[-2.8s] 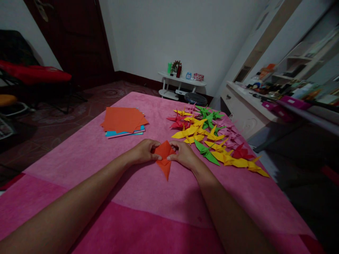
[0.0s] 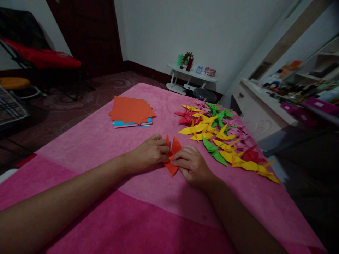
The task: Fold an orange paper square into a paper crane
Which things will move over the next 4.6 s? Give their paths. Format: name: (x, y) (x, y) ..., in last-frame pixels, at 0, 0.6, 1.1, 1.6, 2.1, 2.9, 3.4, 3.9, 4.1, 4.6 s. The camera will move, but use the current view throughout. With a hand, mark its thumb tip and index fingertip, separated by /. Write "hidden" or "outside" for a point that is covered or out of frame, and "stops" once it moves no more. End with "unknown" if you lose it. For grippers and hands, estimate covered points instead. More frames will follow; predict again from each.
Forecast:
partly folded orange paper crane: (173, 155) (173, 155) (174, 154) (174, 151) (176, 134) (170, 146) (168, 148) (172, 142) (172, 144) (173, 148)
left hand: (168, 162)/(168, 162) (169, 164)/(170, 165) (167, 168)/(170, 167) (172, 167)/(170, 165) (173, 136)/(175, 140) (165, 142)/(172, 143) (170, 143)/(173, 145) (174, 153)/(169, 128) (172, 155)/(172, 130) (168, 157)/(172, 149)
right hand: (178, 163)/(172, 166) (178, 166)/(172, 169) (176, 177)/(172, 171) (176, 170)/(172, 168) (206, 132)/(198, 126) (177, 149)/(177, 151) (173, 153)/(172, 140) (175, 148)/(175, 136) (174, 152)/(173, 139) (173, 153)/(175, 150)

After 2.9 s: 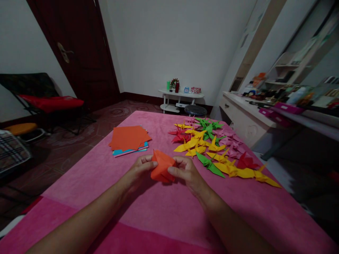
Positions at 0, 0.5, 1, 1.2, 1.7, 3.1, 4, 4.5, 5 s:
partly folded orange paper crane: (163, 167) (162, 170) (164, 163) (164, 164) (166, 168) (163, 170) (167, 171) (167, 172) (163, 176)
left hand: (158, 164)/(165, 163) (162, 165)/(166, 165) (166, 173)/(162, 150) (164, 175)/(164, 152) (163, 177)/(166, 169) (169, 185)/(166, 187) (170, 183)/(173, 186) (170, 185)/(169, 187) (157, 180)/(166, 180)
right hand: (168, 169)/(170, 171) (166, 173)/(165, 160) (167, 168)/(167, 157) (167, 172)/(166, 159) (167, 173)/(169, 170) (179, 187)/(181, 188) (184, 188)/(180, 190) (189, 188)/(181, 183) (176, 188)/(169, 181)

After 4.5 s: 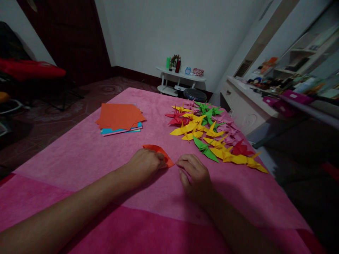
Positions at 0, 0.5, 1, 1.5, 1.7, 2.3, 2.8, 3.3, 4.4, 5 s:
partly folded orange paper crane: (162, 155) (157, 158) (158, 160) (157, 159) (157, 159) (155, 159) (152, 157) (152, 158) (154, 157) (154, 156)
left hand: (164, 167)/(162, 169) (150, 162)/(160, 162) (148, 167)/(154, 169) (154, 168)/(151, 169) (154, 169)/(153, 170) (150, 166)/(152, 166) (137, 155)/(144, 156) (141, 165)/(147, 161) (152, 166)/(147, 168) (156, 165)/(148, 170)
right hand: (184, 171)/(175, 166) (170, 171)/(163, 163) (165, 169)/(157, 166) (161, 168)/(157, 167) (161, 168)/(157, 167) (161, 168)/(156, 168) (161, 168)/(157, 168) (161, 167)/(154, 167) (161, 166)/(156, 166) (161, 165)/(157, 168)

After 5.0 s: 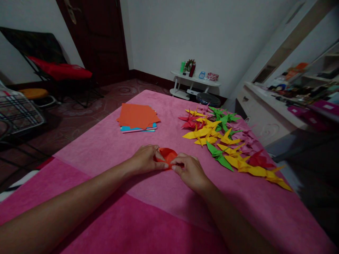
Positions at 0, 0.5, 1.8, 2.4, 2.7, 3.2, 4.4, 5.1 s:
left hand: (170, 166)/(161, 169) (169, 167)/(158, 170) (167, 167)/(158, 172) (167, 167)/(162, 168) (167, 166)/(159, 169) (166, 166)/(160, 160) (165, 168)/(160, 161) (163, 164)/(158, 164)
right hand: (174, 166)/(170, 168) (174, 169)/(170, 168) (182, 167)/(177, 167) (181, 167)/(180, 169) (182, 167)/(180, 169) (180, 167)/(175, 166) (177, 170)/(169, 174) (169, 170)/(166, 172)

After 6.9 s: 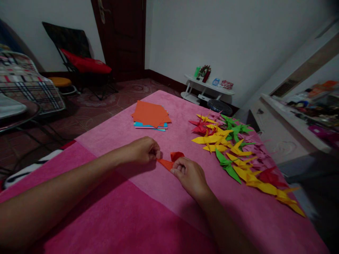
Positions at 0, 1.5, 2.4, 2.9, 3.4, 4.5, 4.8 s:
partly folded orange paper crane: (171, 162) (170, 162) (175, 162) (179, 159) (177, 162) (180, 178) (180, 180)
left hand: (153, 157)/(159, 161) (162, 169)/(157, 164) (169, 166)/(165, 163) (173, 159)/(169, 161) (185, 149)/(180, 153) (185, 166)/(184, 164) (185, 168)/(182, 165)
right hand: (174, 170)/(174, 171) (172, 168)/(175, 169) (178, 167)/(183, 161) (178, 165)/(181, 159) (203, 157)/(195, 152) (190, 166)/(190, 157) (189, 166)/(189, 159)

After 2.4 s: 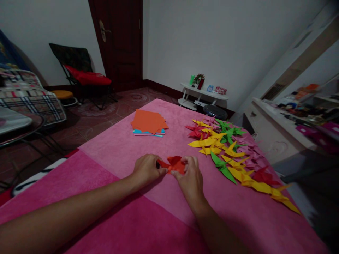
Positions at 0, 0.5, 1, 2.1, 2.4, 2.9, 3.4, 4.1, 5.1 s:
partly folded orange paper crane: (173, 165) (176, 162) (173, 165) (177, 179) (177, 181) (173, 178) (175, 178) (178, 178) (178, 180)
left hand: (167, 169)/(164, 167) (170, 162)/(167, 164) (180, 152)/(176, 156) (181, 168)/(181, 166) (181, 170)/(178, 168) (181, 169)/(177, 170) (180, 166)/(176, 169) (179, 167)/(179, 171) (180, 167)/(186, 166)
right hand: (175, 170)/(180, 164) (175, 168)/(178, 162) (197, 159)/(190, 155) (185, 168)/(185, 159) (185, 168)/(184, 161) (185, 170)/(184, 165) (187, 165)/(184, 162) (187, 164)/(186, 161) (187, 163)/(183, 163)

